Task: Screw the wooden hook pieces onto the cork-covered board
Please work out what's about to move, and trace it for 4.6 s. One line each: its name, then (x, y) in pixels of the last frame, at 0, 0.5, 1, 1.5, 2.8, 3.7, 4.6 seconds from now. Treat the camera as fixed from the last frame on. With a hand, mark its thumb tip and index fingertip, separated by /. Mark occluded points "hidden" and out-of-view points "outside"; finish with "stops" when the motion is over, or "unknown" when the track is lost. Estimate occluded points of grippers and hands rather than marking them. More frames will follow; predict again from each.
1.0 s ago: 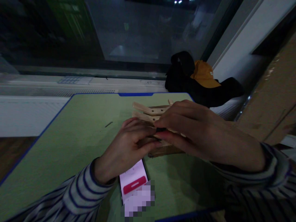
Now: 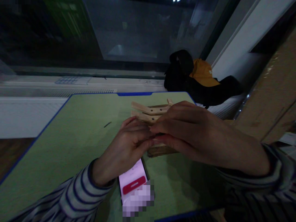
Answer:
right hand: (160, 141)/(154, 132) (154, 147)/(149, 127) (157, 138)/(160, 129) (158, 142)/(155, 132) (156, 141)/(152, 132) (156, 143)/(154, 130) (163, 145)/(151, 136)

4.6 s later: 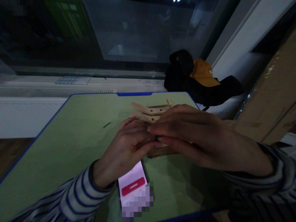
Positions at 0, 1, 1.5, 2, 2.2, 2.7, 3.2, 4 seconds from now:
right hand: (164, 146)/(151, 136) (159, 145)/(158, 136) (162, 143)/(157, 134) (164, 144)/(152, 135) (158, 141)/(156, 132) (162, 145)/(154, 138) (164, 142)/(150, 130) (161, 145)/(159, 138)

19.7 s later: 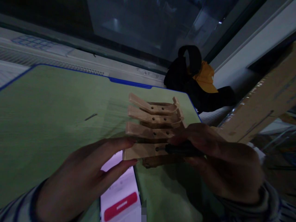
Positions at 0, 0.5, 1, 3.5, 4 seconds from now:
black-handled screwdriver: (181, 149) (182, 149) (176, 148) (179, 152) (251, 158)
right hand: (186, 157)/(183, 142) (177, 154)/(177, 152) (182, 152)/(174, 149) (173, 157)/(180, 145) (260, 172)/(275, 170)

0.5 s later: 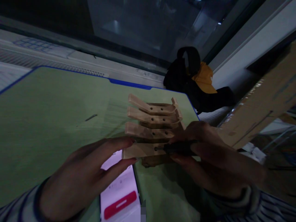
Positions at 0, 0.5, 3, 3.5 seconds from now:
black-handled screwdriver: (179, 148) (173, 147) (176, 151) (247, 157)
right hand: (175, 153)/(175, 151) (180, 151)/(171, 148) (171, 156)/(176, 144) (256, 171)/(270, 168)

